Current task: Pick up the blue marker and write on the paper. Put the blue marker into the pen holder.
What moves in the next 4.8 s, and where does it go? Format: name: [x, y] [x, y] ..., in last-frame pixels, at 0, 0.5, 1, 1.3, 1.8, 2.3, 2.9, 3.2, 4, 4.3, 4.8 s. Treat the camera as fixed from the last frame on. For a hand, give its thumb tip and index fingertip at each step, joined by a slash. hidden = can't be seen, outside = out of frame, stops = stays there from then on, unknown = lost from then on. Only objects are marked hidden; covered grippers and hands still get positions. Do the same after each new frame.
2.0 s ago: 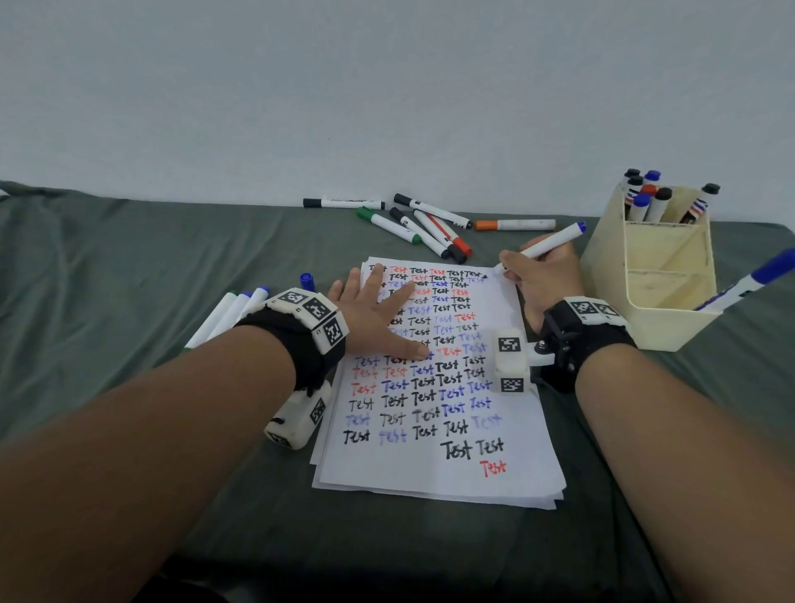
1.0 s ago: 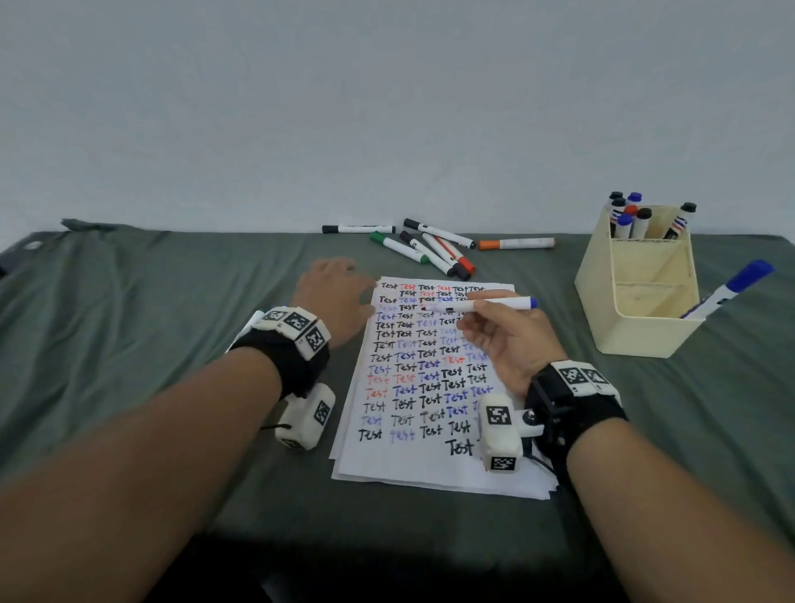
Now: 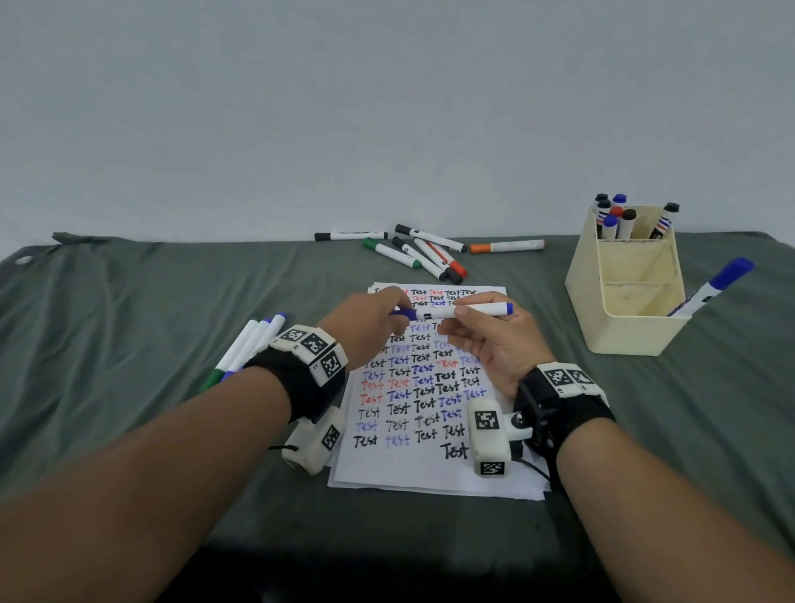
blue marker: [461, 312] [460, 310] [510, 275] [651, 215] [604, 291] stops
blue marker cap: [405, 312] [415, 316] [459, 294] [601, 261] hidden hidden hidden hidden hidden hidden hidden
orange marker: [507, 246] [507, 246] [507, 246] [507, 246] [507, 246] [507, 246] [507, 246] [487, 264] [456, 313] [444, 315] [455, 304]
orange marker cap: [479, 247] [479, 247] [479, 247] [479, 247] [479, 247] [479, 247] [479, 247] [481, 265] hidden hidden [422, 319]
left hand: [402, 315]/[408, 316] [431, 331]/[417, 302] [431, 366]/[401, 309] [431, 363]/[402, 308] [432, 366]/[402, 310] [433, 367]/[401, 310] [435, 369]/[404, 310] [435, 369]/[404, 310] [434, 368]/[397, 309] [433, 368]/[396, 309] [431, 341]/[409, 285]
right hand: [454, 310]/[458, 305] [462, 303]/[462, 308] [515, 267]/[552, 236] [655, 204]/[714, 125] [623, 273]/[635, 219] [478, 309]/[487, 275] [471, 265]/[486, 255] [487, 267]/[491, 268] [481, 327]/[480, 306] [453, 326]/[455, 318] [458, 309]/[464, 300]

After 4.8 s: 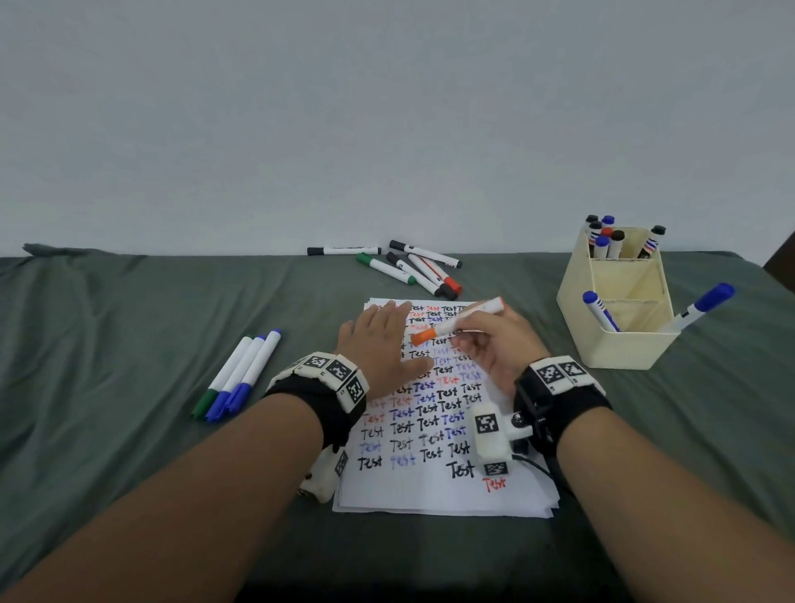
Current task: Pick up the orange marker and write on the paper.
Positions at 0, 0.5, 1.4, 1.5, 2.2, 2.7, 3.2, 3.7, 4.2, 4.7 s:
orange marker: [457, 321] [451, 330] [467, 317] [467, 317] [488, 313] [516, 298] [506, 297] [503, 299] [508, 297] [511, 299]
orange marker cap: [424, 336] hidden hidden hidden [319, 329] stops
left hand: [431, 358]/[407, 301] [429, 334]/[422, 338] [348, 330]/[351, 312] [327, 329]/[335, 326] [414, 368]/[403, 316] [417, 393]/[403, 329] stops
right hand: [458, 325]/[464, 316] [456, 345]/[449, 322] [468, 316]/[469, 312] [469, 316]/[470, 312] [487, 310]/[490, 306] [493, 300]/[502, 294] [493, 295]/[500, 296] [492, 298]/[493, 298] [500, 297]/[502, 302] [504, 299]/[503, 305]

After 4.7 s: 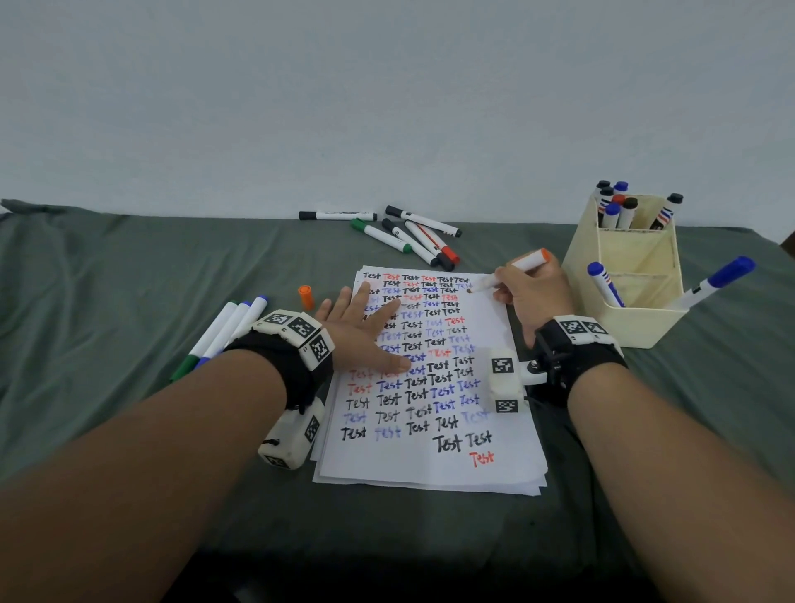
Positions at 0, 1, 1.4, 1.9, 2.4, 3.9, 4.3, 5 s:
orange marker: [511, 270] [496, 264] [486, 291] [482, 253] [465, 293] [445, 307] [378, 295] [202, 322]
orange marker cap: [306, 297] [306, 297] [306, 297] [306, 297] [306, 297] [406, 301] hidden hidden
left hand: [408, 369]/[395, 302] [409, 369]/[395, 301] [410, 368]/[395, 302] [410, 367]/[394, 301] [407, 367]/[396, 302] [400, 296]/[398, 299] [355, 295]/[365, 288] [185, 343]/[186, 340]
right hand: [503, 271]/[502, 277] [476, 272]/[487, 265] [468, 294]/[477, 290] [479, 245]/[477, 249] [475, 293]/[470, 287] [448, 314]/[447, 301] [426, 322]/[433, 294] [401, 351]/[404, 323]

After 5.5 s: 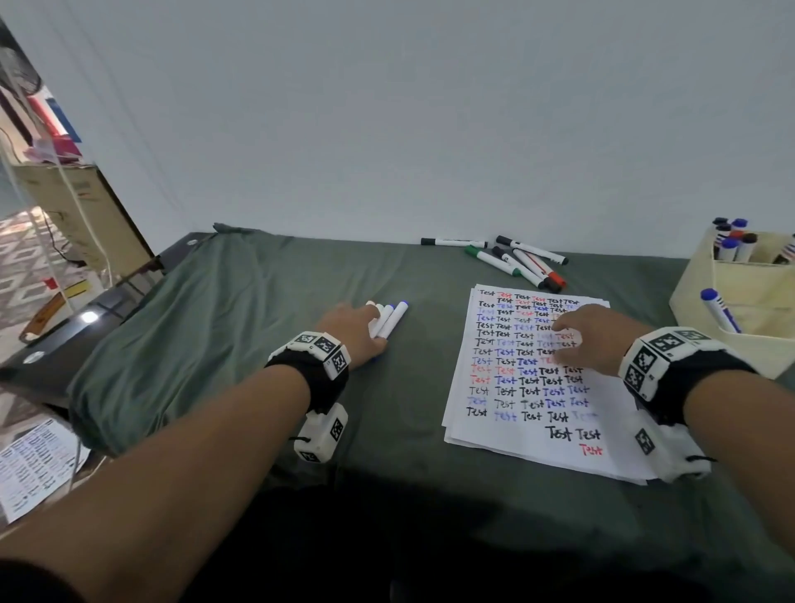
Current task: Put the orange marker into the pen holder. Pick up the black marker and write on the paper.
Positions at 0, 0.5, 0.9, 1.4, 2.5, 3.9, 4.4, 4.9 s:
black marker: [453, 242] [453, 242] [453, 242] [453, 242] [453, 242] [459, 242] [572, 316] [565, 301]
left hand: [381, 339]/[375, 313] [397, 344]/[389, 308] [393, 343]/[376, 308] [425, 321]/[411, 293] [469, 265]/[449, 238] [443, 242]/[441, 240] [571, 311]/[557, 310] [537, 299]/[541, 267]
right hand: [549, 353]/[552, 326] [565, 355]/[570, 327] [566, 358]/[569, 322] [570, 361]/[577, 318] [569, 349]/[578, 322] [569, 344]/[583, 312] [582, 323]/[580, 323] [582, 317]/[584, 313]

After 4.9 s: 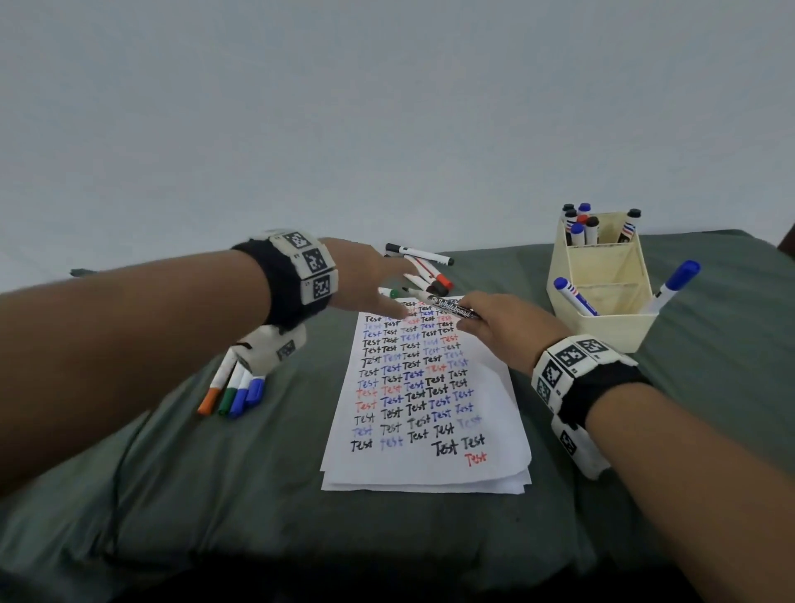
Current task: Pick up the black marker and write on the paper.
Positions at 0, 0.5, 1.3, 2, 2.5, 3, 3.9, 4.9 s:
black marker: [445, 305] [453, 308] [462, 303] [480, 258] [500, 280] [499, 283] [506, 281] [510, 282]
black marker cap: hidden [327, 331] [317, 334] [307, 337] stops
left hand: [407, 311]/[412, 275] [320, 332]/[330, 332] [401, 374]/[396, 324] [407, 403]/[397, 335] stops
right hand: [457, 320]/[462, 314] [462, 324]/[469, 319] [468, 318]/[467, 304] [464, 266]/[463, 253] [467, 291]/[478, 288] [468, 292]/[473, 293] [471, 291]/[473, 290] [479, 295]/[478, 290]

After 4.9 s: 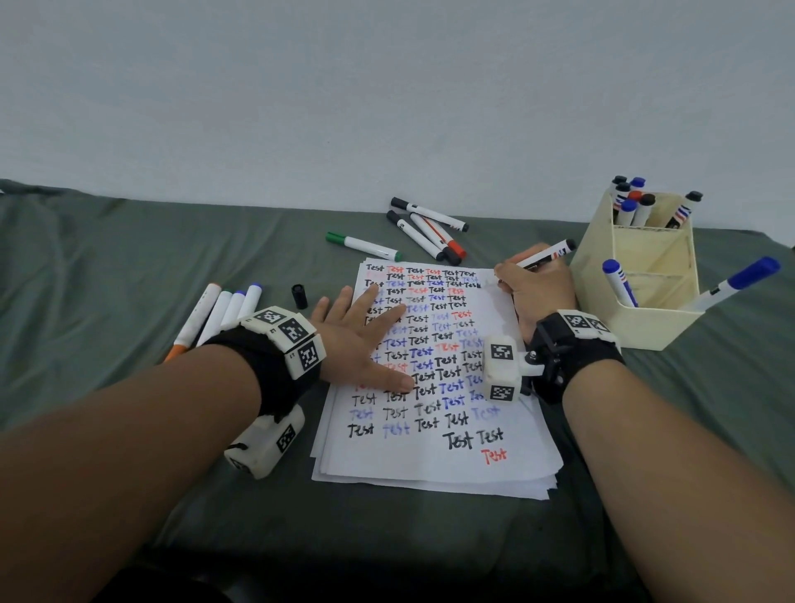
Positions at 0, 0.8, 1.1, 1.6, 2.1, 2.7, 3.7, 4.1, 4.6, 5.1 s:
black marker: [538, 259] [524, 274] [515, 301] [498, 305] [487, 301] [458, 309] [450, 315] [472, 281] [683, 190] hidden
black marker cap: [299, 296] [299, 296] [299, 296] [311, 293] [322, 290] [397, 306] [400, 314] [423, 279] [643, 231] hidden
left hand: [415, 386]/[402, 306] [414, 387]/[401, 306] [411, 386]/[400, 305] [370, 310]/[364, 277] [319, 294]/[320, 295] [394, 304]/[391, 300] [411, 335]/[396, 292] [406, 361]/[382, 298] stops
right hand: [502, 269]/[503, 264] [482, 274]/[494, 274] [497, 297]/[498, 296] [486, 308]/[489, 298] [487, 303]/[494, 296] [474, 313]/[480, 305] [456, 318]/[465, 313] [475, 284]/[487, 275] [698, 159]/[696, 180] [588, 188]/[601, 155]

